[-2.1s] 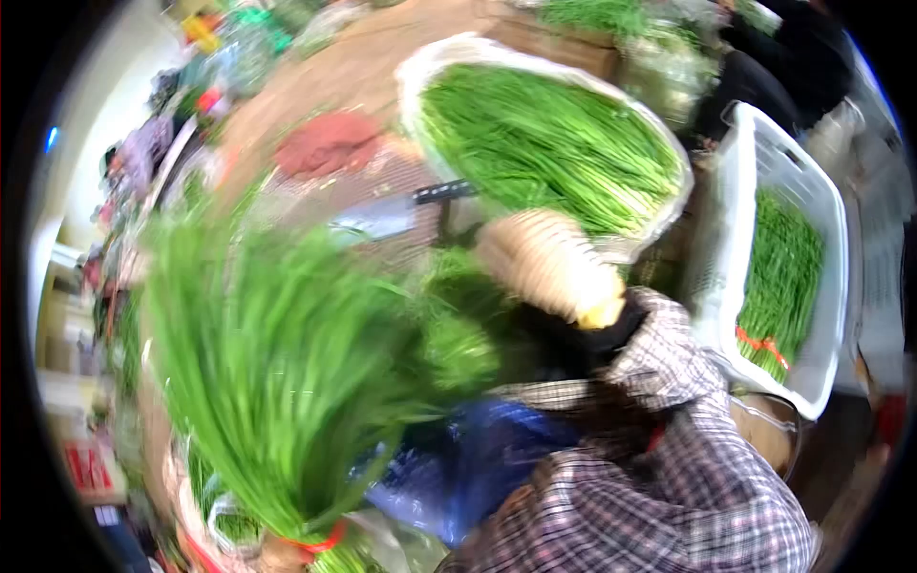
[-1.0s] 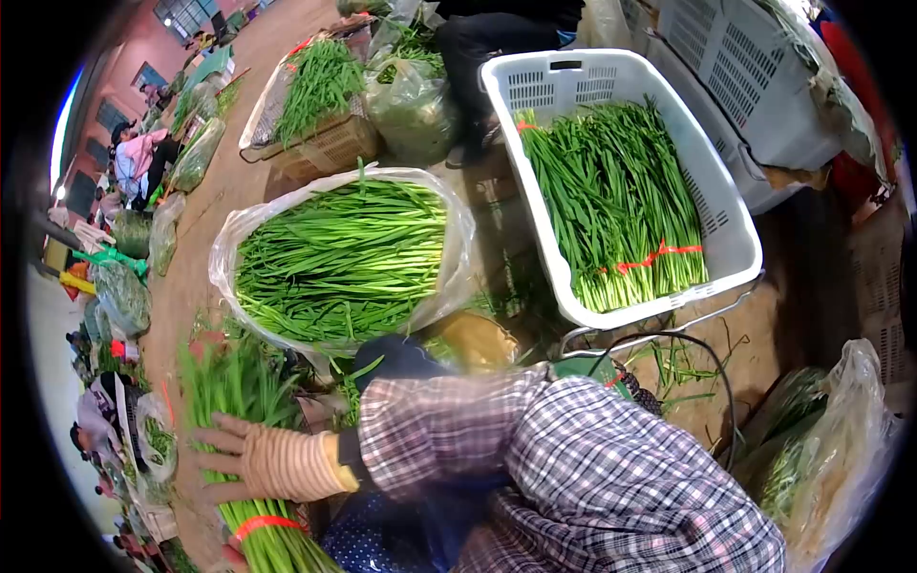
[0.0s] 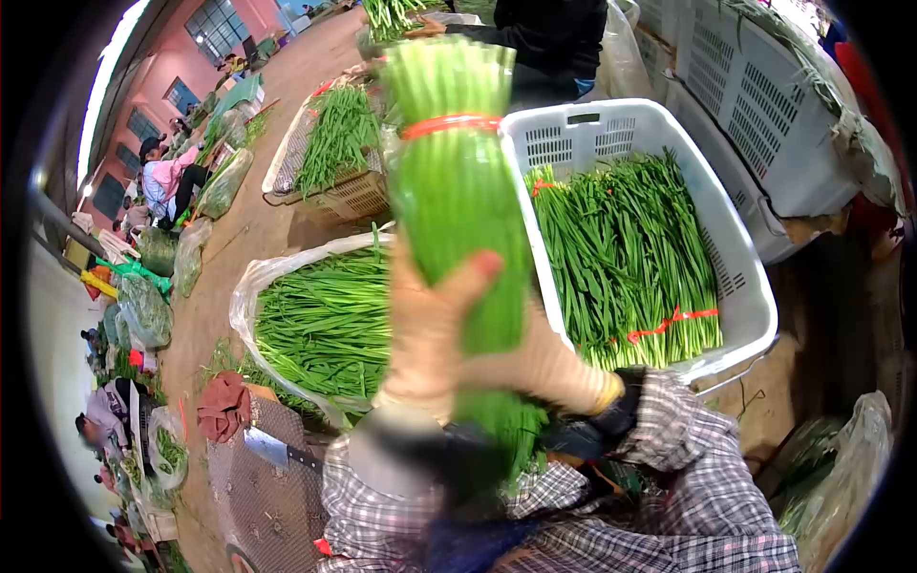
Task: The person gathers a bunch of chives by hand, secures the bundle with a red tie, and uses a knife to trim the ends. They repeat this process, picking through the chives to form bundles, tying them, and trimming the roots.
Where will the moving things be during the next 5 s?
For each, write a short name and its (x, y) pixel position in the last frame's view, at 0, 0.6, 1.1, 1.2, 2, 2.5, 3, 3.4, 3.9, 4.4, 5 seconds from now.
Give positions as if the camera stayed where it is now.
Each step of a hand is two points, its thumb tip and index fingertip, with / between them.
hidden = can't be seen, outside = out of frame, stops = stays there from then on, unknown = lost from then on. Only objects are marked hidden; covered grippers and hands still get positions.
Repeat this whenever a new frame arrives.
chive bundle with red tie: (461, 244) (584, 237) (591, 240) (587, 232) (577, 229) stops
untied bunch of chives: hidden hidden hidden hidden hidden hidden hidden hidden (357, 316) (352, 342) (362, 337)
left hand: (502, 264)/(446, 202) (351, 400)/(340, 376) (361, 437)/(347, 411) (347, 450)/(332, 423) (463, 363)/(429, 336) (460, 356)/(437, 331) (435, 369)/(432, 365) (407, 357)/(412, 355) (412, 351)/(422, 350) (408, 366)/(404, 349) (402, 343)/(416, 343)
right hand: (462, 365)/(477, 268) (594, 236)/(605, 210) (592, 227)/(607, 200) (590, 228)/(599, 197) (463, 246)/(463, 240) (484, 303)/(485, 299) (486, 309)/(495, 305) (453, 312)/(467, 282) (433, 353)/(443, 340) (440, 274)/(441, 232) (428, 288)/(433, 264)

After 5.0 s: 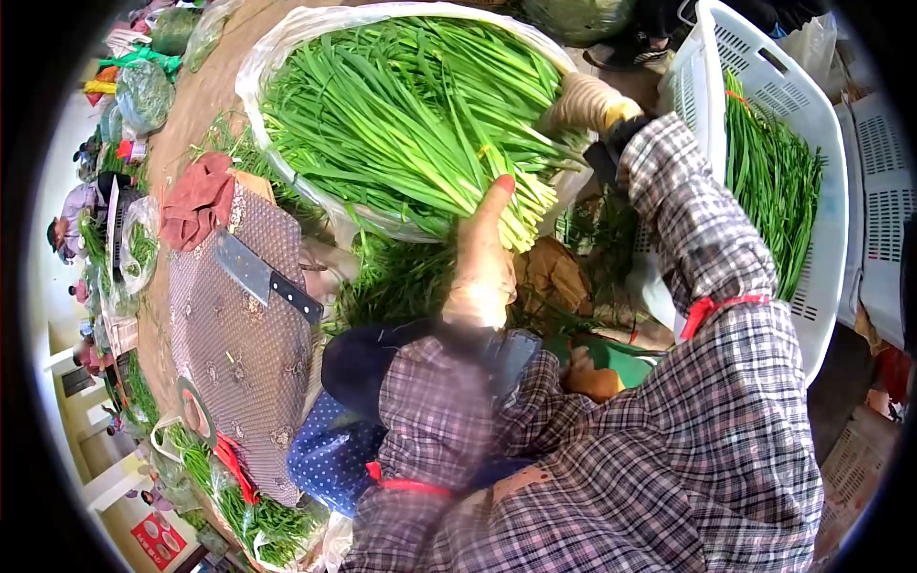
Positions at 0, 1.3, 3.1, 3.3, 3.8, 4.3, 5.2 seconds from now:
untied bunch of chives: (430, 150) (409, 151) (387, 159) (407, 161) (372, 162) (375, 172) (381, 177)
left hand: (495, 181)/(501, 184) (479, 186)/(502, 180) (412, 212)/(445, 207) (445, 225)/(453, 219) (415, 227)/(461, 205) (444, 226)/(462, 216) (410, 229)/(443, 214)
right hand: (543, 121)/(556, 94) (509, 133)/(534, 110) (486, 118)/(507, 119) (549, 93)/(553, 58) (456, 248)/(456, 202) (486, 231)/(450, 189) (484, 194)/(458, 143)

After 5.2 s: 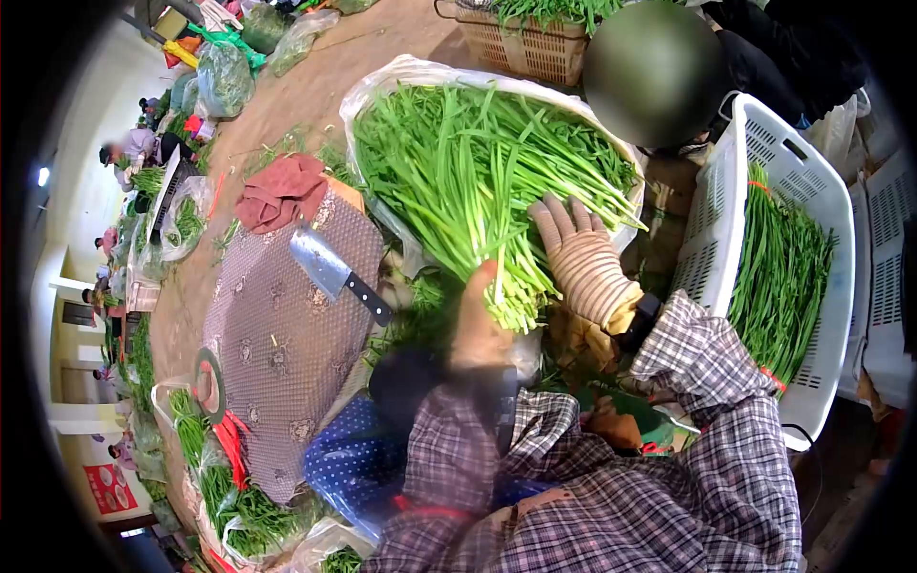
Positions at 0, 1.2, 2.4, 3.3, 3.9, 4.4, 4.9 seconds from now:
untied bunch of chives: (473, 215) (478, 212) (432, 232) (251, 381) (261, 352) (289, 406) (312, 405)
left hand: (494, 260)/(513, 258) (527, 277)/(539, 279) (481, 312)/(517, 304) (290, 427)/(315, 395) (320, 426)/(325, 394) (370, 488)/(381, 459) (364, 502)/(371, 453)
right hand: (553, 245)/(541, 201) (545, 268)/(548, 248) (555, 187)/(553, 150) (428, 268)/(409, 254) (434, 221)/(414, 213) (306, 408)/(319, 408) (341, 365)/(333, 366)

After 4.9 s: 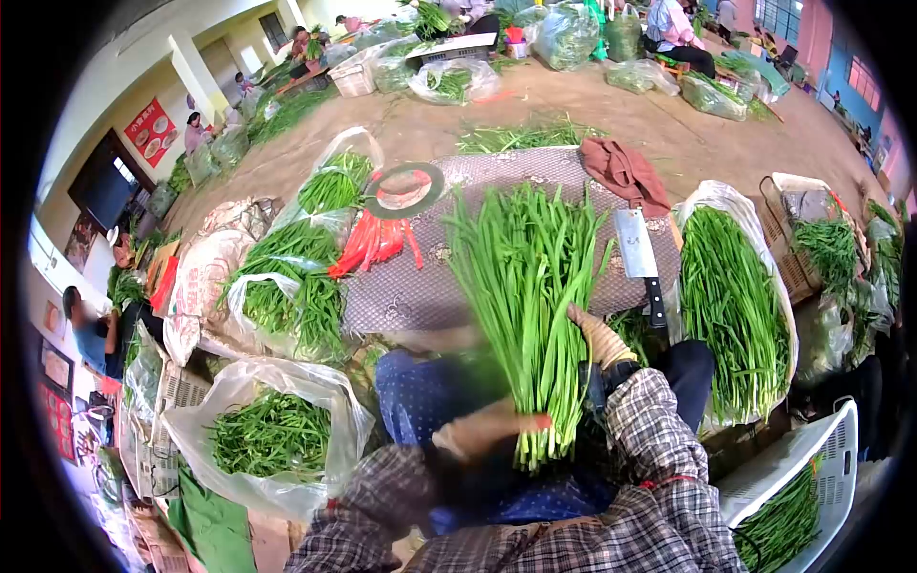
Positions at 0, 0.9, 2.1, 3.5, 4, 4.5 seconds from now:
untied bunch of chives: (533, 308) (585, 78) (577, 141) (543, 148) (520, 172) (497, 160)
left hand: (540, 413)/(545, 385) (595, 82)/(598, 87) (577, 85)/(590, 64) (524, 51)/(521, 54) (471, 46)/(460, 51) (455, 56)/(453, 61)
right hand: (566, 310)/(549, 303) (608, 67)/(592, 68) (572, 60)/(547, 52) (563, 251)/(577, 220) (596, 298)/(592, 294) (562, 297)/(575, 265)

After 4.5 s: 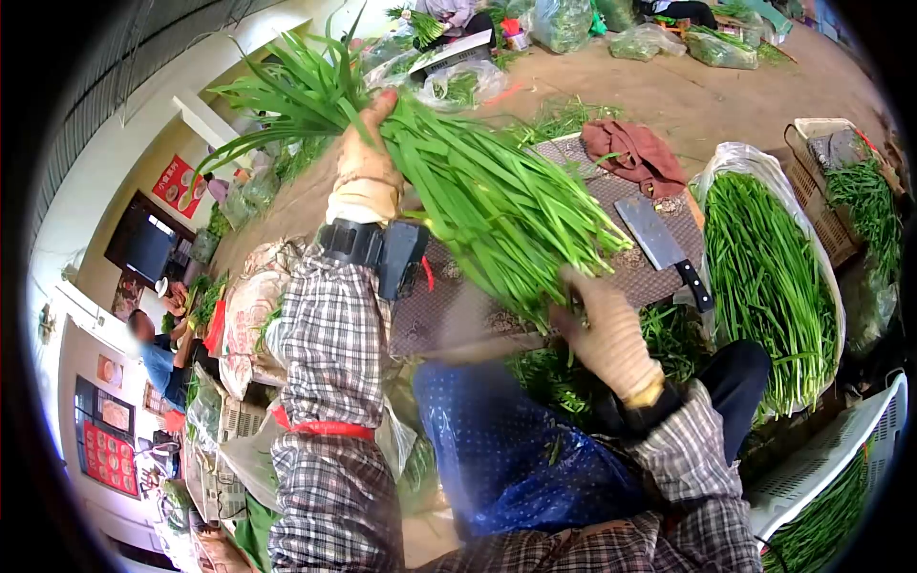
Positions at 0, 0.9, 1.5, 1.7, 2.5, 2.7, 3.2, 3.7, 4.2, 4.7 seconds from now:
untied bunch of chives: (466, 179) (473, 165) (478, 183) (480, 181) (489, 188) (487, 190) (478, 187) (454, 151) (445, 171) (444, 181)
left hand: (389, 89)/(397, 91) (412, 86)/(419, 93) (392, 85)/(409, 90) (400, 84)/(414, 90) (410, 91)/(430, 95) (402, 93)/(417, 101) (387, 103)/(395, 104) (320, 23)/(332, 19) (333, 58)/(355, 53) (328, 78)/(343, 68)
right hand: (557, 310)/(570, 273) (529, 276)/(541, 201) (592, 317)/(619, 260) (570, 325)/(575, 318) (553, 320)/(549, 319) (544, 339)/(539, 323) (573, 395)/(584, 356) (569, 295)/(551, 273) (608, 376)/(620, 352) (611, 362)/(625, 330)

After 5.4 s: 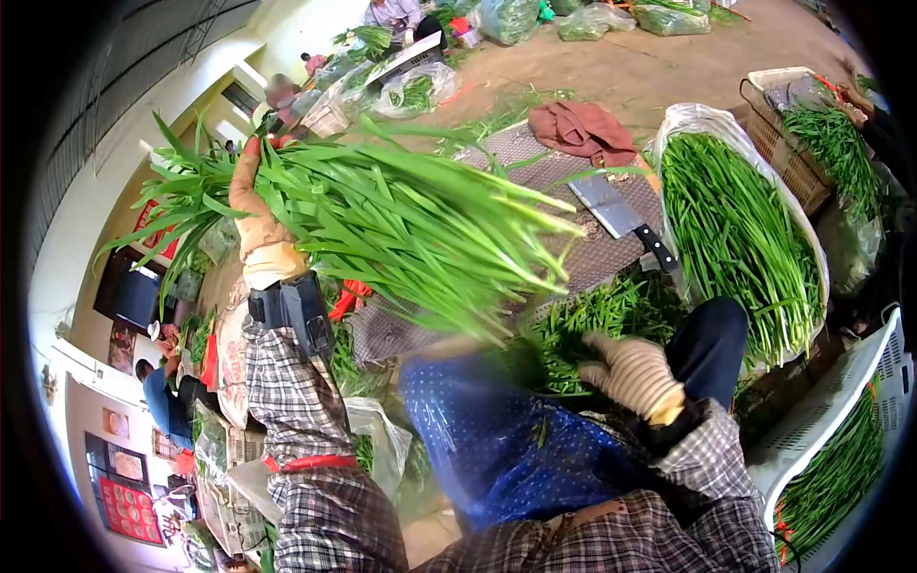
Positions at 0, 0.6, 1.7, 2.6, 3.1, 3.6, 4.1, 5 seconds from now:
untied bunch of chives: (372, 218) (366, 260) (370, 346) (368, 414) (367, 422) (373, 421) (368, 394) (396, 395)
left hand: (249, 147)/(263, 136) (225, 206)/(240, 208) (227, 343)/(235, 330) (244, 443)/(239, 413) (250, 448)/(246, 423) (256, 450)/(248, 422) (232, 350)/(244, 351) (305, 404)/(317, 392)
right hand: (588, 364)/(594, 339) (586, 342)/(601, 286) (525, 325)/(538, 304) (517, 359)/(510, 314) (480, 378)/(458, 326) (542, 346)/(547, 334) (488, 353)/(474, 361) (516, 362)/(511, 364)

